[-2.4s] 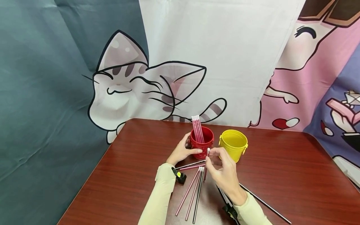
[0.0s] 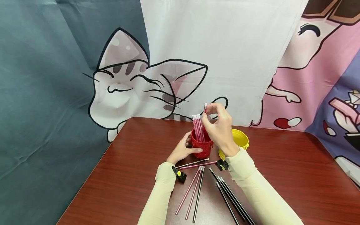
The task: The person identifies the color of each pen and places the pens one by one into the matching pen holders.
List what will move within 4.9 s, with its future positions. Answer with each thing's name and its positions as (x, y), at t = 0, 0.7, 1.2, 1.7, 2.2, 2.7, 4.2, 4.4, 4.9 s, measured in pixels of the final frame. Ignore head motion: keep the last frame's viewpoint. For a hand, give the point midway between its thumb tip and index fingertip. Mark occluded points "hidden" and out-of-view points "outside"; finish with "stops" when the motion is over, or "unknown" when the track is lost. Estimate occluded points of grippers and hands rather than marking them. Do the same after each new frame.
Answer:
pink pencil with white tip: (203, 124) (200, 131) (200, 136) (199, 137) (200, 137) (200, 133) hidden hidden hidden
right hand: (205, 111) (201, 121) (199, 131) (198, 133) (199, 135) (201, 137) (198, 177) stops

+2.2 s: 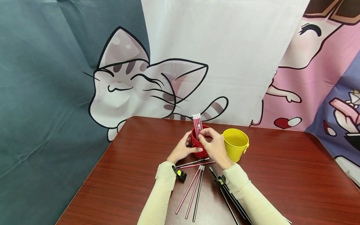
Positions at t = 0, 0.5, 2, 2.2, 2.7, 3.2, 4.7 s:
pink pencil with white tip: (194, 191) (194, 191) (194, 191) (194, 190) (196, 190) (197, 191) (203, 190)
right hand: (200, 135) (201, 137) (198, 176) (199, 177) (198, 176) (197, 176) (201, 173)

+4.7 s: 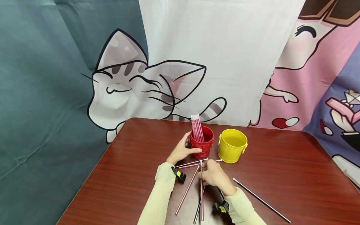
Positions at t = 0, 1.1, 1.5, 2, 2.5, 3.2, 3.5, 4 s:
pink pencil with white tip: (202, 191) (201, 184) (200, 178) (201, 165) (201, 161) (202, 146) (203, 135) (202, 122)
right hand: (200, 174) (201, 165) (202, 160) (202, 156) (201, 154) (202, 137) (203, 126) (203, 113)

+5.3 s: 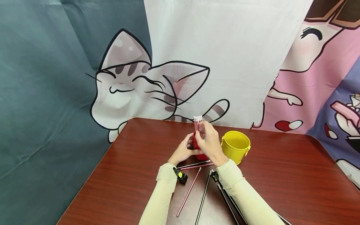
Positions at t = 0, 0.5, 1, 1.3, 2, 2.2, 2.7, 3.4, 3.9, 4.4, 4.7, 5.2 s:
pink pencil with white tip: (189, 192) (189, 192) (189, 192) (189, 192) (189, 192) (189, 192) (192, 192) (199, 198) (200, 199) (201, 197) (200, 195) (199, 189)
right hand: (197, 129) (197, 135) (200, 139) (204, 151) (196, 175) (195, 178) (198, 181) (200, 183) (200, 183) (199, 181) (198, 179) (200, 171)

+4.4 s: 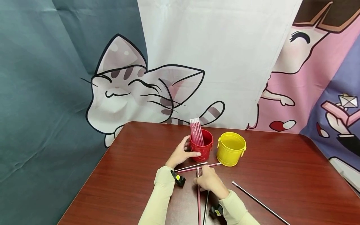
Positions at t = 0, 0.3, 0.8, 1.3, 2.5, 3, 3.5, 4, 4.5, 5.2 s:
pink pencil with white tip: (199, 198) (197, 196) (197, 190) (197, 180) (196, 167) (195, 165) (198, 152) (196, 142) (197, 128) (198, 126)
right hand: (197, 182) (196, 180) (197, 172) (198, 165) (197, 161) (197, 159) (199, 144) (197, 133) (198, 119) (198, 116)

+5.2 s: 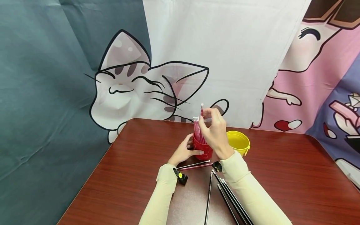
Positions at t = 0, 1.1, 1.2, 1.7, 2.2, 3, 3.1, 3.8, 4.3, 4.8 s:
pink pencil with white tip: (201, 125) (201, 136) (201, 137) (201, 137) (201, 134) hidden hidden hidden hidden hidden
pink pencil with white tip: (201, 166) (201, 166) (201, 166) (201, 166) (201, 166) (201, 166) (201, 166) (204, 169) (206, 175) (210, 178)
right hand: (202, 115) (200, 133) (200, 134) (200, 136) (204, 142) (214, 163) stops

